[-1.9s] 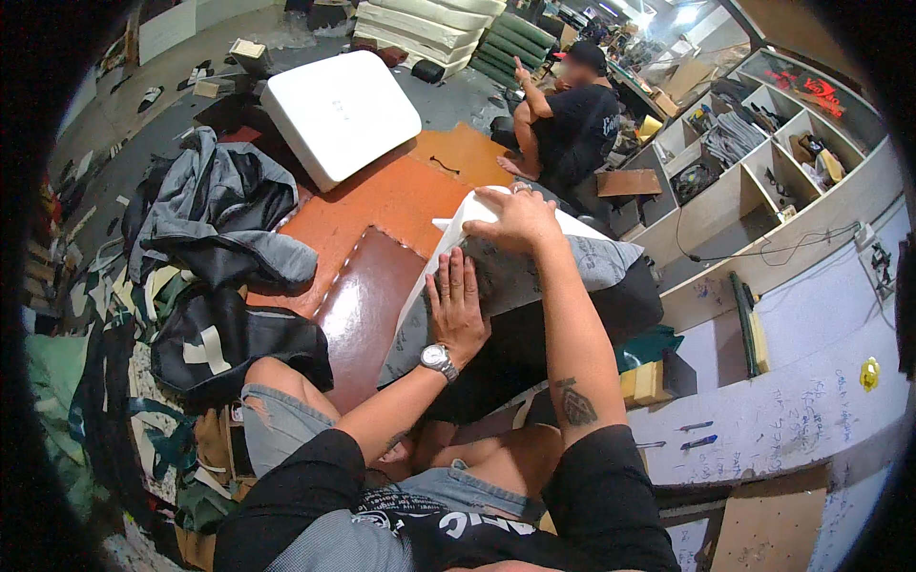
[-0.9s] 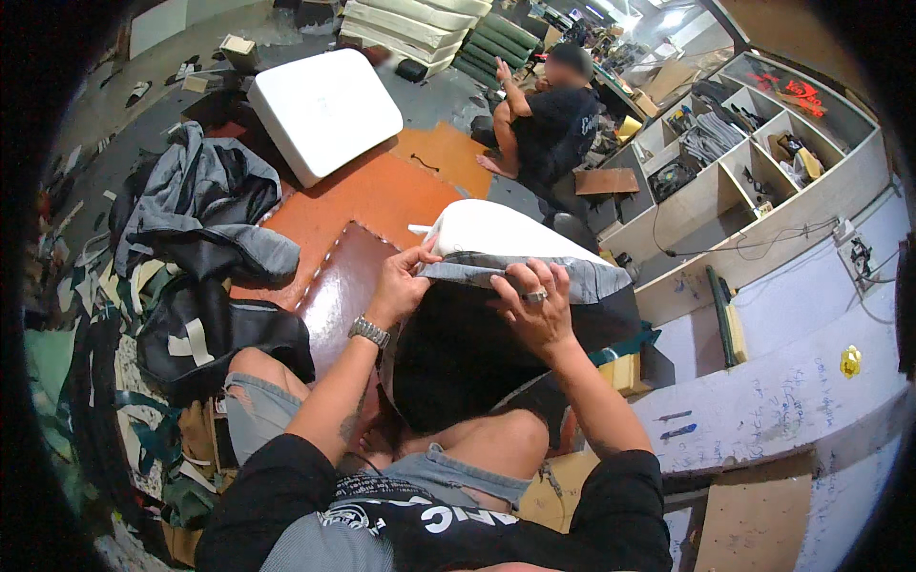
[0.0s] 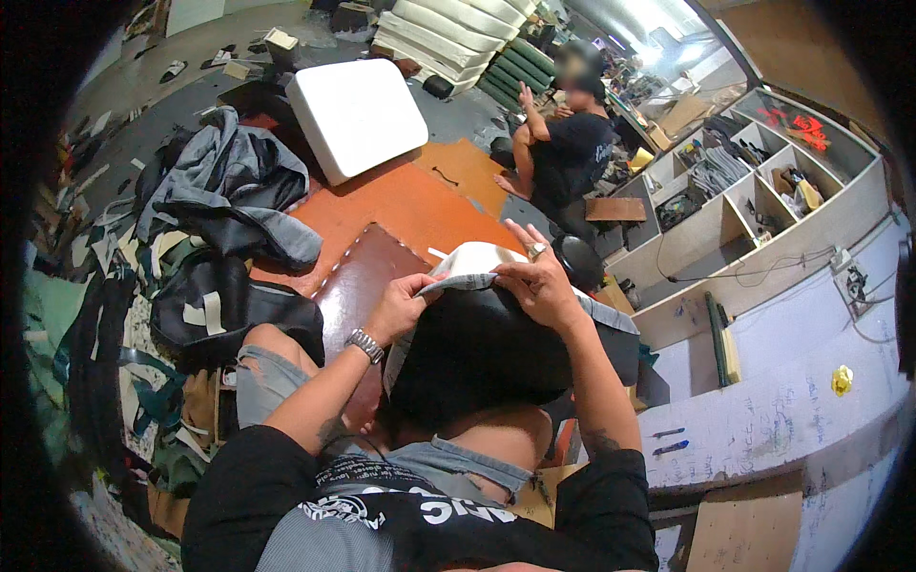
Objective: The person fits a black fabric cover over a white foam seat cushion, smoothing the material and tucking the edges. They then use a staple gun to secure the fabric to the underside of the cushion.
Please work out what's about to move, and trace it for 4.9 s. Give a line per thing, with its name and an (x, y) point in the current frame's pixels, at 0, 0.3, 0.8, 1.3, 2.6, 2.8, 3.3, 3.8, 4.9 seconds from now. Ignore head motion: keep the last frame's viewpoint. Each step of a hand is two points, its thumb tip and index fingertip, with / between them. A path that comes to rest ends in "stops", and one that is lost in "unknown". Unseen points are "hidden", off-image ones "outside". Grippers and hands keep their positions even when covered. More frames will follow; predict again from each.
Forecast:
black leather cover with grey backing: (487, 347) (489, 337) (491, 318) (492, 304) (494, 309) (493, 298) (529, 311) (540, 302) (454, 262)
white foam seat cushion: (479, 265) (471, 258) (491, 312) (492, 304) (494, 309) (493, 298) (529, 311) (540, 302) (512, 277)
left hand: (436, 291)/(444, 290) (430, 272)/(439, 264) (441, 242)/(445, 242) (396, 301)/(391, 302) (383, 304)/(385, 299) (384, 299)/(384, 282) (518, 203)/(517, 190) (520, 214)/(519, 201) (394, 80)/(393, 74)
right hand: (506, 275)/(500, 264) (500, 262)/(498, 254) (502, 229)/(503, 227) (500, 201)/(506, 201) (536, 265)/(551, 240) (529, 248)/(543, 230) (550, 232)/(558, 226) (621, 336)/(604, 324) (481, 344)/(509, 348)

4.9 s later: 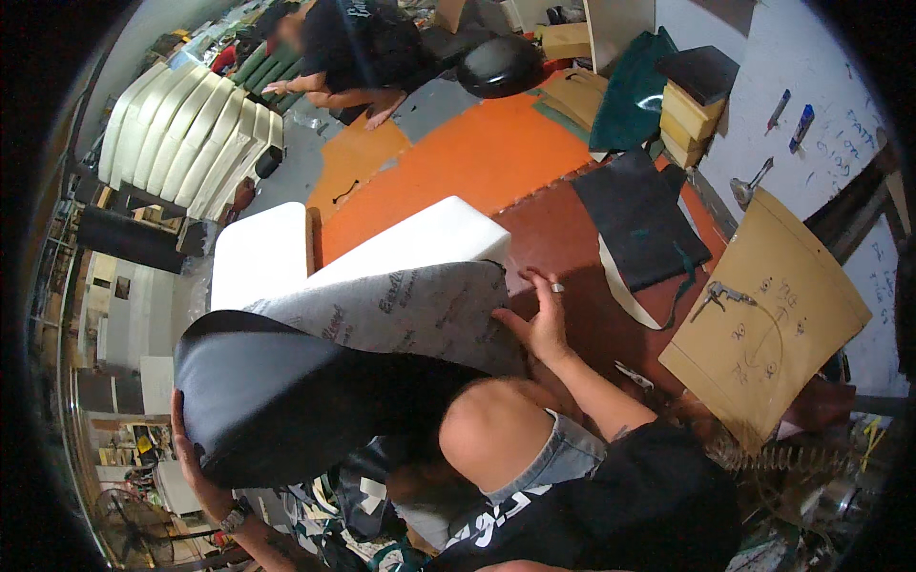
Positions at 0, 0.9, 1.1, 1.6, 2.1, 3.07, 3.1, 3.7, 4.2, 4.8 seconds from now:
black leather cover with grey backing: (343, 365) (340, 348) (337, 337) (341, 346) (351, 353) (334, 348) (333, 339) (414, 429) (433, 431) (464, 300)
white foam seat cushion: (401, 265) (342, 320) (332, 324) (322, 342) (337, 371) (323, 374) (322, 364) (408, 437) (426, 435) (445, 294)
left hand: (171, 436)/(173, 394) (209, 447)/(219, 430) (198, 423)/(214, 407) (191, 395)/(231, 391) (224, 376)/(247, 360) (188, 404)/(195, 391) (187, 408)/(199, 390) (299, 511)/(322, 497) (323, 520)/(344, 510) (368, 375)/(375, 380)
right hand: (494, 305)/(520, 271) (570, 338)/(579, 313) (627, 386)/(639, 371) (654, 363)/(668, 351) (535, 290)/(530, 253) (381, 385)/(344, 303) (379, 371)/(354, 289) (480, 331)/(487, 349) (514, 315)/(523, 331) (538, 173)/(544, 162)

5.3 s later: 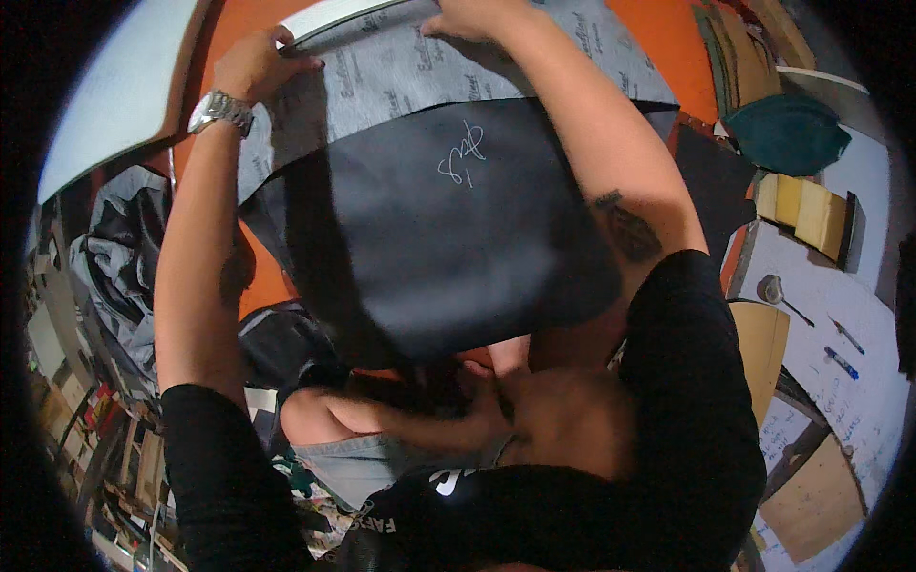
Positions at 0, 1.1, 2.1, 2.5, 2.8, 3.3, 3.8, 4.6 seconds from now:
black leather cover with grey backing: (444, 179) (430, 173) (398, 193) (397, 186) (389, 194) (420, 198) (416, 206) (408, 203)
white foam seat cushion: (437, 164) (437, 164) (437, 164) (437, 164) (437, 164) (437, 164) (404, 188) (399, 185)
left hand: (310, 63)/(288, 42) (273, 34)/(265, 50) (221, 178)/(221, 170) (215, 173)/(206, 170) (208, 168)/(212, 170) (208, 164)/(212, 163) (197, 179)/(186, 180) (190, 181)/(181, 182)
right hand: (430, 5)/outside outside (233, 146)/(228, 131) (225, 157)/(220, 147) (213, 152)/(225, 141) (316, 76)/(316, 36) outside outside

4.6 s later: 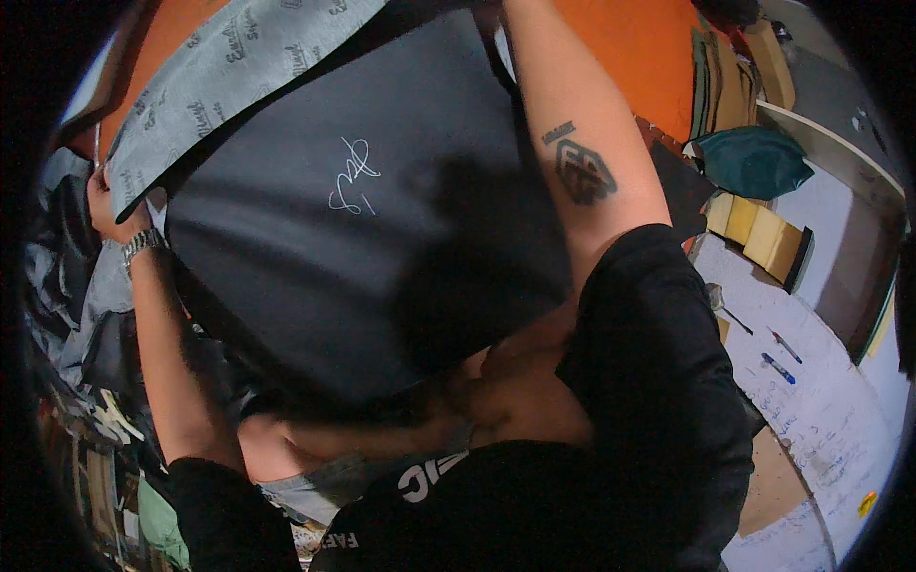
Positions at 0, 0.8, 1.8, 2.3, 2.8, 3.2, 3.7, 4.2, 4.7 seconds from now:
black leather cover with grey backing: (351, 193) (364, 169) (355, 177) (462, 391) (378, 208) (351, 197) (359, 184) (344, 187) (333, 244)
white foam seat cushion: (351, 179) (380, 189) outside outside outside outside outside outside outside
left hand: (112, 166)/(104, 167) (200, 290)/(216, 286) (271, 367)/(263, 368) (197, 488)/(211, 490) (143, 310)/(116, 280) (52, 212)/(113, 175) (119, 189)/(118, 173) (128, 156)/(134, 144) (60, 322)/(67, 282)
right hand: outside (540, 221)/(539, 207) (557, 210)/(559, 206) (706, 291)/(699, 284) (654, 167)/(649, 160) outside outside outside outside/(571, 5)

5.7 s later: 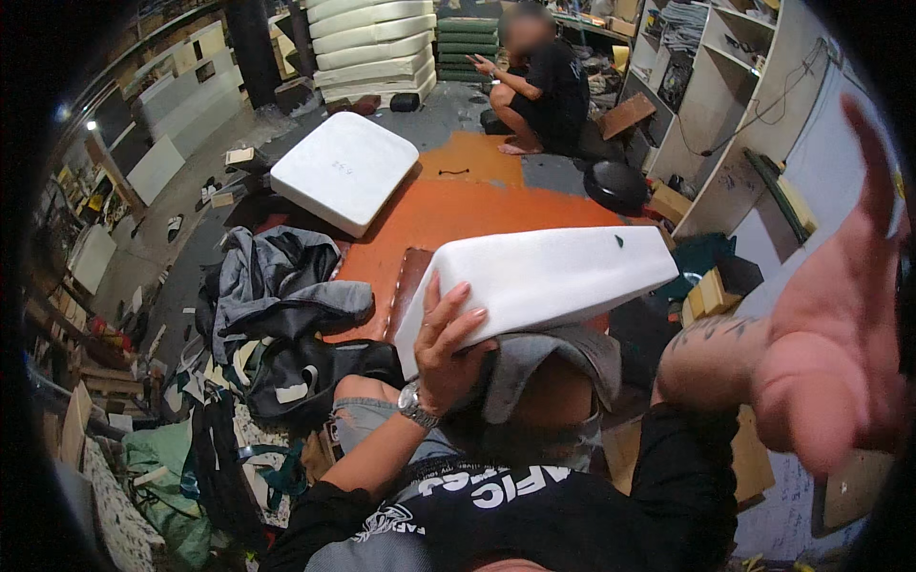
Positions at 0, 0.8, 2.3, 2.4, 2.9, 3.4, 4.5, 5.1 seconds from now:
black leather cover with grey backing: (544, 375) hidden hidden hidden (539, 328) (519, 292) (518, 307) (510, 313)
white foam seat cushion: (530, 283) (561, 287) (546, 313) (544, 315) (548, 242) (555, 221) (533, 221) (530, 227)
left hand: (498, 342)/(480, 314) (546, 355)/(520, 320) (591, 417)/(590, 373) (580, 399)/(586, 374) (561, 305)/(544, 217) (497, 266)/(474, 249) (477, 262)/(473, 260) (486, 252)/(478, 248)

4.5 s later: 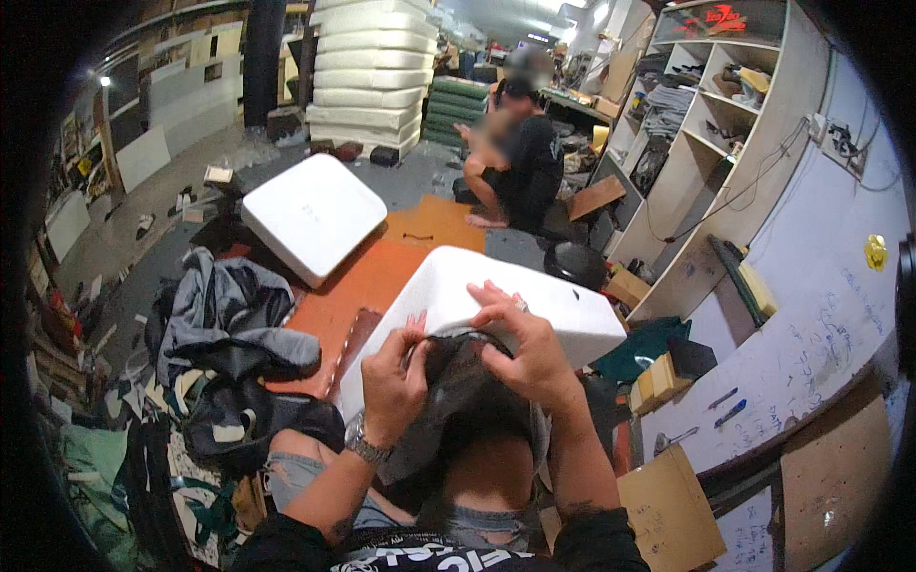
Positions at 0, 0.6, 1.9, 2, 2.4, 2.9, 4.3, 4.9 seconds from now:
black leather cover with grey backing: (461, 393) (453, 399) (452, 359) (453, 352) (488, 340) (459, 347) (445, 377) (482, 358)
white foam seat cushion: (487, 307) (482, 314) (493, 304) (495, 298) (508, 284) (545, 291) (526, 306) (525, 297)
left hand: (425, 343)/(421, 340) (435, 334)/(427, 329) (436, 376)/(425, 337) (445, 374)/(436, 332) (465, 345)/(427, 309) (383, 304)/(391, 302) (431, 304)/(441, 275) (465, 308)/(462, 280)
right hand: (477, 345)/(478, 323) (467, 342)/(457, 297) (452, 267)/(462, 262) (468, 254)/(477, 251) (500, 239)/(507, 238) (486, 244)/(490, 243) (441, 371)/(458, 322) (525, 270)/(504, 233)

